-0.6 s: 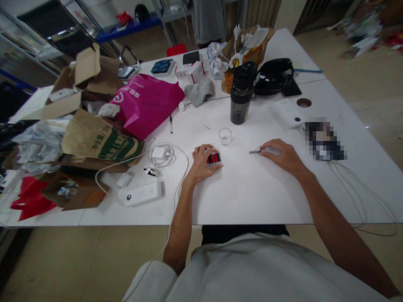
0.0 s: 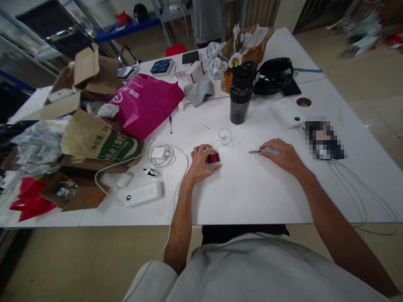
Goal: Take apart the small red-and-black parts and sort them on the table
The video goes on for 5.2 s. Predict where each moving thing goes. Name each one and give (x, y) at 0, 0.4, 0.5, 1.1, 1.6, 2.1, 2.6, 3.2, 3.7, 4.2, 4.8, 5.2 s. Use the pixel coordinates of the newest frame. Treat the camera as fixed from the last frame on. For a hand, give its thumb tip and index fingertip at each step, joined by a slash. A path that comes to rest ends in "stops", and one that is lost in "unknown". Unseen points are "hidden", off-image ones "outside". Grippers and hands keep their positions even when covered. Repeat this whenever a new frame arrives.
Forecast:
left hand: (220, 166)/(217, 153) (220, 167)/(217, 154) (220, 167)/(217, 154) (221, 166)/(216, 151) (196, 144)/(191, 146) (192, 150)/(185, 146) (190, 149)/(185, 147) (188, 147)/(184, 148) (185, 145)/(184, 148) (182, 146)/(181, 148) (182, 146)/(181, 148) (187, 146)/(184, 147)
right hand: (259, 153)/(261, 150) (259, 153)/(261, 150) (259, 153)/(261, 150) (259, 153)/(261, 150) (274, 140)/(277, 140) (278, 142)/(280, 140) (279, 140)/(282, 139) (281, 137)/(283, 138) (275, 145)/(285, 136) (277, 146)/(290, 137) (277, 146)/(285, 139) (282, 146)/(281, 145)

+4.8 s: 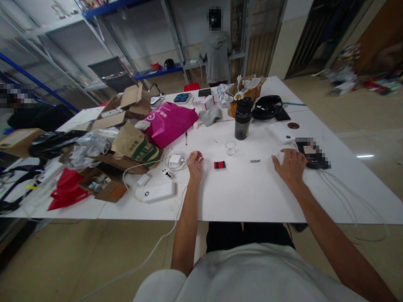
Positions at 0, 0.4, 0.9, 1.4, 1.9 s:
right hand: (274, 157)/(280, 152) (278, 156)/(277, 156) (280, 158)/(276, 155) (271, 158)/(273, 156) (258, 162)/(264, 156)

